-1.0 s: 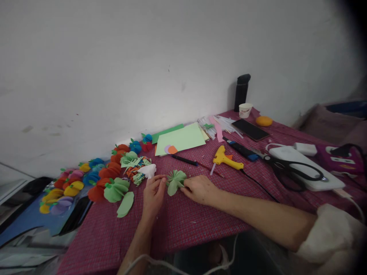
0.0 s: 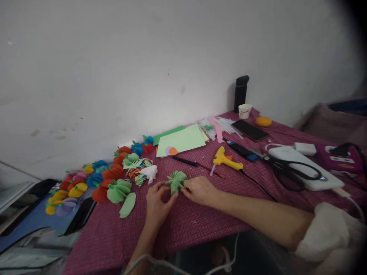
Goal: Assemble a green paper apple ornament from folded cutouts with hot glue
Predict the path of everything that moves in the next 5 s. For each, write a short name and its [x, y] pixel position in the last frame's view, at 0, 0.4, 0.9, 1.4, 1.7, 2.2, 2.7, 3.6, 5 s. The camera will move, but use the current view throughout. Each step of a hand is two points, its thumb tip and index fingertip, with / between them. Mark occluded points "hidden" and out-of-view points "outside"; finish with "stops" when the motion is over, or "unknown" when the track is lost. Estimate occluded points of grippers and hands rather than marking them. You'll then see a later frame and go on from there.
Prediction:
left hand: [174, 194]/[171, 190] [168, 187]/[170, 187] [167, 187]/[170, 187] [167, 187]/[170, 185] [167, 184]/[170, 184] [164, 181]/[167, 182] [161, 183]/[164, 185] [177, 199]/[176, 196] [172, 200]/[171, 201]
right hand: [182, 189]/[188, 190] [182, 191]/[188, 192] [181, 197]/[186, 197] [183, 189]/[187, 189] [182, 192]/[186, 193] stops

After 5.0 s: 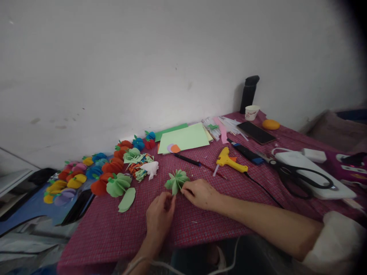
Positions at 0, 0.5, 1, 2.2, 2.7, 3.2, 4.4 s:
left hand: [173, 199]/[172, 199] [166, 186]/[169, 179] [163, 178]/[167, 174] [180, 197]/[180, 190] [176, 195]/[179, 193] [169, 195]/[171, 196] [171, 197]/[170, 195]

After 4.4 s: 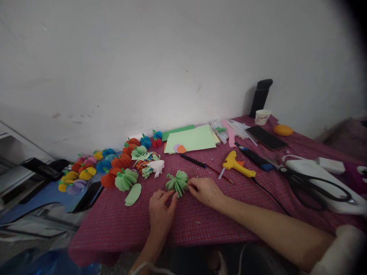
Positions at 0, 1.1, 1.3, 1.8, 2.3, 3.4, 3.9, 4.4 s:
green paper apple ornament: [177, 183] [177, 185] [176, 185] [177, 186] [181, 189] [182, 190] [181, 186] [181, 185]
left hand: [176, 195]/[175, 193] [167, 189]/[169, 191] [167, 189]/[168, 191] [167, 187]/[168, 189] [172, 185]/[177, 188] [174, 182]/[178, 186] [166, 178]/[170, 171] [171, 188]/[170, 187]
right hand: [190, 187]/[189, 187] [190, 186]/[190, 188] [191, 182]/[188, 180] [186, 179]/[181, 177] [187, 183]/[184, 182] [191, 188]/[181, 172] [191, 183]/[185, 173] [194, 179]/[193, 173]

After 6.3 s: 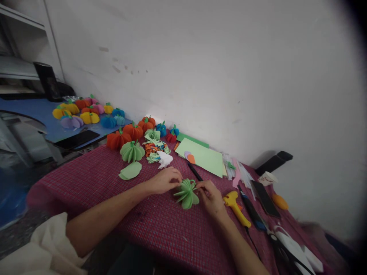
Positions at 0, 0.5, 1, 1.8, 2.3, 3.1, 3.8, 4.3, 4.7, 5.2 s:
left hand: [180, 184]/[181, 185] [178, 183]/[178, 183] [178, 183]/[178, 184] [175, 179]/[178, 181] [175, 178]/[182, 182] [178, 181]/[183, 178] [182, 181]/[196, 178] [174, 176]/[179, 172] [175, 195]/[175, 192] [176, 189]/[174, 193]
right hand: [200, 189]/[196, 188] [197, 201]/[196, 201] [196, 198]/[193, 199] [198, 196]/[195, 197] [197, 194]/[194, 196] [194, 192]/[188, 189] [197, 190]/[191, 187] [198, 192]/[199, 185] [201, 201]/[196, 195] [197, 194]/[193, 194]

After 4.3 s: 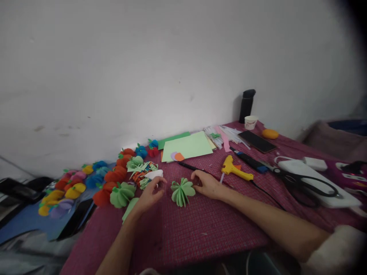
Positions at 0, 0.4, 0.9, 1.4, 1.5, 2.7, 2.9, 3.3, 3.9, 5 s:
left hand: [165, 191]/[169, 184] [177, 206]/[176, 203] [176, 199]/[178, 203] [171, 205]/[171, 198] [173, 208]/[173, 205] [172, 207]/[171, 205] [166, 205]/[168, 203] [166, 186]/[169, 182] [173, 189]/[178, 185] [175, 196]/[181, 186]
right hand: [195, 186]/[192, 181] [200, 193]/[194, 191] [195, 189]/[193, 191] [196, 190]/[194, 188] [194, 194]/[195, 195] [194, 195]/[195, 193] [195, 191]/[196, 193] [196, 184]/[192, 182] [187, 201]/[190, 199] [193, 193]/[197, 197]

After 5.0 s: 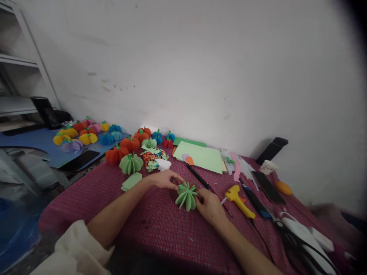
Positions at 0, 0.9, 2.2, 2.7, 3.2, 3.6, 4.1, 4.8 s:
left hand: [179, 190]/[186, 184] [179, 188]/[180, 190] [188, 192]/[186, 196] [178, 191]/[183, 181] [180, 192]/[185, 190] [180, 195]/[187, 186] [177, 184]/[182, 182] [182, 191]/[185, 179]
right hand: [196, 196]/[197, 202] [200, 193]/[201, 198] [197, 196]/[198, 196] [198, 196]/[199, 194] stops

